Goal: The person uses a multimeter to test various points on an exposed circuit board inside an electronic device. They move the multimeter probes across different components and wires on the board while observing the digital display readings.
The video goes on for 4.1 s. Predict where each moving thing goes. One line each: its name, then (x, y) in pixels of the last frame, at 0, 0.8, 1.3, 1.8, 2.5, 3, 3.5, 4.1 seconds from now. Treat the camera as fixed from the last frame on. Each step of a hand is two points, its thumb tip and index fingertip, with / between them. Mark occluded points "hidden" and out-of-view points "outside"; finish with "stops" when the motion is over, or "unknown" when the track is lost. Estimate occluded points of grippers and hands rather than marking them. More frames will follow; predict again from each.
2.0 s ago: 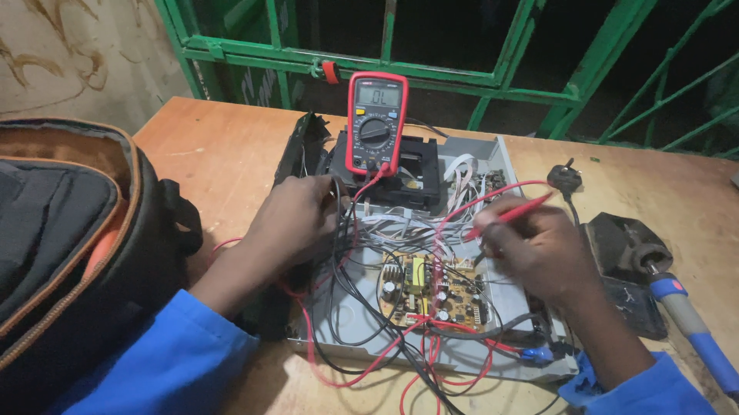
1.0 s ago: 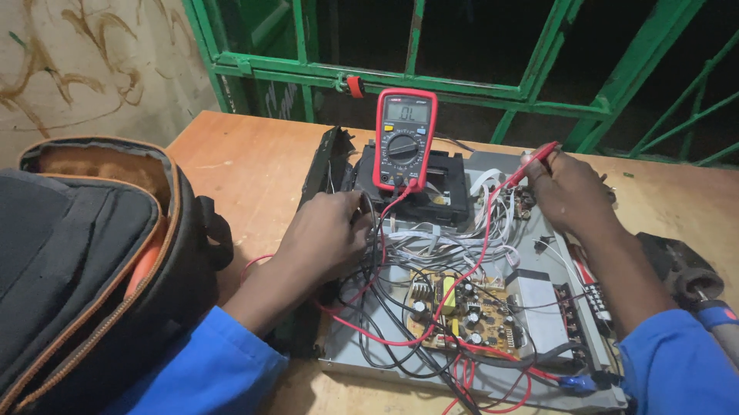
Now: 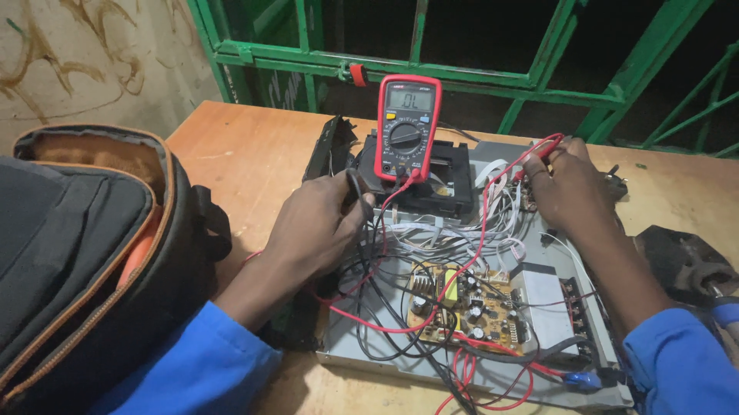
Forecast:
black multimeter probe: (357, 190) (396, 240) (406, 270) (406, 270) (407, 266) (406, 265) (407, 262) (415, 263)
left hand: (365, 197)/(347, 206) (410, 245)/(404, 254) (417, 280)/(416, 280) (419, 281)/(420, 277) (416, 278)/(419, 279) (422, 271)/(422, 271) stops
right hand: (530, 157)/(535, 162) (532, 156)/(539, 164) (529, 157)/(538, 169) (528, 157)/(536, 169) (515, 159)/(535, 178) (517, 161)/(533, 182) (514, 162)/(535, 181) (512, 161)/(529, 177)

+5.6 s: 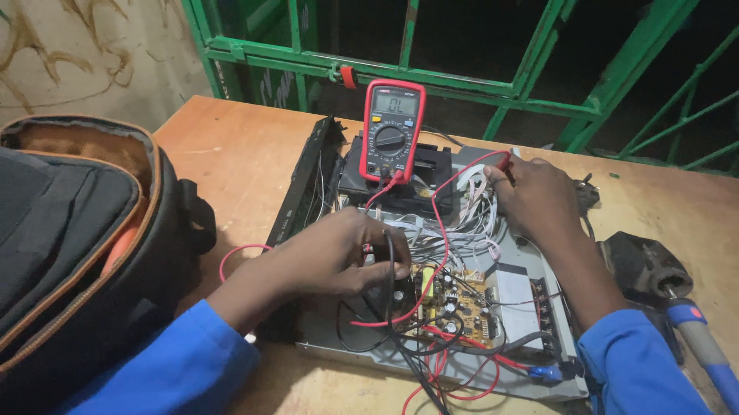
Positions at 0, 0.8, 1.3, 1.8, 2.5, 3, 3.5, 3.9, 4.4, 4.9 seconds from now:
red multimeter probe: (500, 167) (504, 169) (503, 168) (504, 168) (505, 169) (510, 163) (467, 140) (453, 113) (449, 120) (449, 121)
black multimeter probe: (396, 258) (416, 248) (413, 213) (410, 223) (400, 209) (395, 220) (399, 221) (397, 209) (388, 188) (389, 191)
left hand: (411, 268)/(408, 267) (427, 261)/(414, 262) (427, 219)/(425, 225) (424, 228)/(431, 224) (408, 222)/(414, 212) (400, 236)/(390, 229) (402, 235)/(391, 232) (406, 219)/(406, 207) (399, 194)/(394, 198) (400, 198)/(399, 200)
right hand: (491, 170)/(508, 184) (492, 169)/(511, 187) (491, 170)/(510, 184) (490, 170)/(511, 183) (493, 166)/(508, 187) (498, 164)/(510, 179) (444, 138)/(435, 127) (421, 116)/(437, 101) (406, 125)/(433, 109) (407, 126)/(431, 112)

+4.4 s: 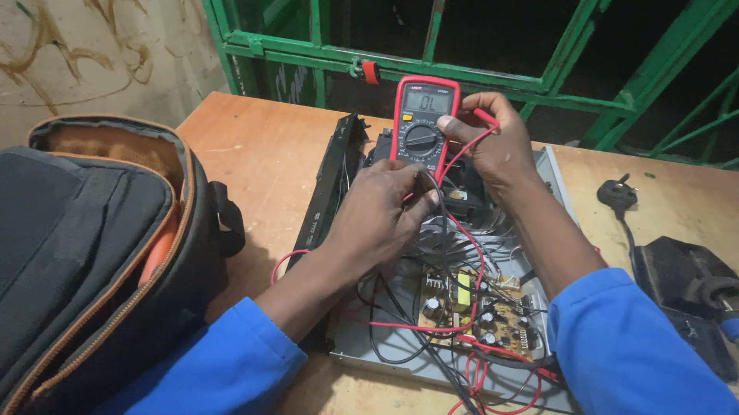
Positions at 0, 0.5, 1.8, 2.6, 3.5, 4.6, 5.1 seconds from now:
red multimeter probe: (483, 116) (482, 118) (538, 215) (525, 233) (522, 238) (497, 238) (490, 236)
black multimeter probe: (419, 189) (420, 191) (442, 225) (445, 229) (446, 229) (431, 209) (426, 196)
left hand: (432, 195)/(426, 200) (432, 200)/(429, 202) (452, 239)/(435, 247) (453, 243)/(442, 252) (455, 243)/(440, 250) (453, 211)/(436, 228) (448, 193)/(438, 209)
right hand: (437, 122)/(465, 104) (438, 123)/(463, 108) (513, 232)/(511, 233) (503, 247)/(506, 261) (502, 252)/(506, 257) (478, 253)/(482, 265) (473, 252)/(480, 265)

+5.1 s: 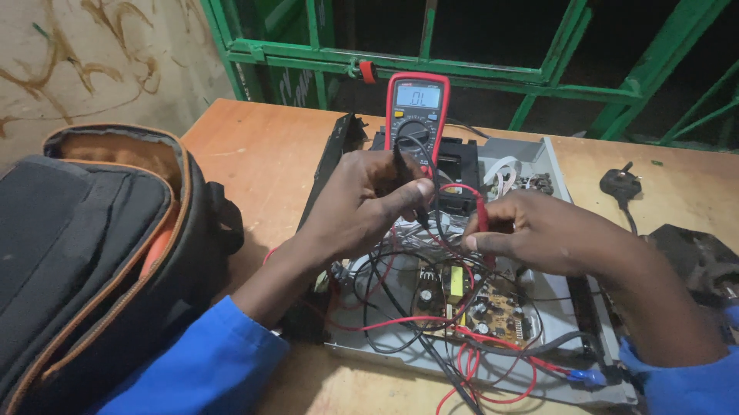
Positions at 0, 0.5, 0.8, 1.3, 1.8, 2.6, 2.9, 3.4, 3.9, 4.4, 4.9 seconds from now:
red multimeter probe: (483, 228) (468, 222) (466, 214) (469, 216) (480, 217) (479, 213) stops
black multimeter probe: (411, 189) (374, 207) (348, 221) (322, 225) (314, 214) (317, 223) (315, 219) (322, 211) (322, 202) (324, 202) (314, 188)
left hand: (432, 185)/(424, 202) (386, 198)/(394, 208) (365, 222)/(359, 232) (341, 225)/(331, 241) (327, 213)/(333, 224) (336, 219)/(352, 233) (334, 211)/(337, 235) (340, 211)/(342, 207) (338, 208)/(339, 210) (334, 208)/(337, 206) (320, 192)/(323, 196)
right hand: (465, 244)/(474, 257) (465, 237)/(471, 256) (472, 234)/(485, 243) (466, 226)/(484, 235) (477, 227)/(490, 249) (474, 226)/(488, 237) (474, 223)/(488, 233) (481, 222)/(483, 232) stops

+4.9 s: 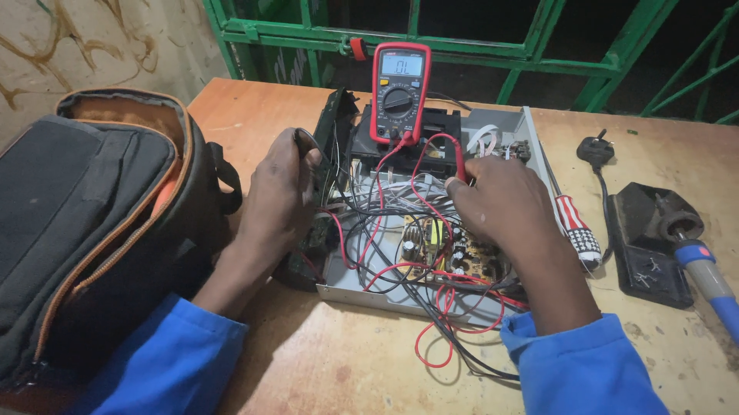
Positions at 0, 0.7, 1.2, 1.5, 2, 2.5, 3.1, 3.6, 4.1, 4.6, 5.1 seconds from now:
red multimeter probe: (461, 168) (461, 168) (467, 167) (470, 174) (465, 169) (467, 167) (474, 166) (473, 168) (474, 165) (479, 168) (483, 171)
black multimeter probe: (305, 148) (326, 157) (372, 148) (409, 169) (413, 180) (417, 181) (413, 181) (408, 184) (406, 186) (409, 184) (414, 182)
left hand: (310, 151)/(313, 155) (339, 165)/(329, 167) (388, 152)/(390, 154) (421, 170)/(427, 175) (418, 190)/(424, 190) (422, 191)/(427, 190) (414, 193)/(418, 197) stops
right hand: (460, 178)/(463, 194) (458, 174)/(463, 197) (459, 178)/(464, 189) (460, 183)/(464, 195) (451, 180)/(463, 199) (452, 177)/(470, 199) (461, 177)/(472, 204) (463, 177)/(472, 210) (460, 178)/(477, 211) (463, 181)/(480, 212) (471, 186)/(490, 214)

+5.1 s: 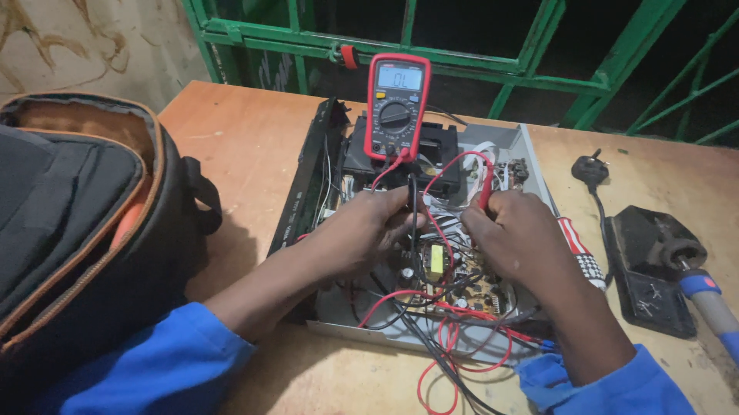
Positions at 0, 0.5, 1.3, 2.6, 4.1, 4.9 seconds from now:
black multimeter probe: (412, 205) (415, 211) (405, 217) (402, 214) (406, 216) (383, 183)
left hand: (419, 218)/(419, 221) (416, 224)/(411, 228) (415, 222)/(419, 224) (417, 219)/(421, 227) (416, 224)/(419, 229) (395, 177)/(398, 188)
right hand: (472, 209)/(491, 240) (470, 214)/(487, 249) (463, 216)/(488, 249) (470, 214)/(487, 252) (479, 207)/(483, 244) (476, 188)/(485, 219)

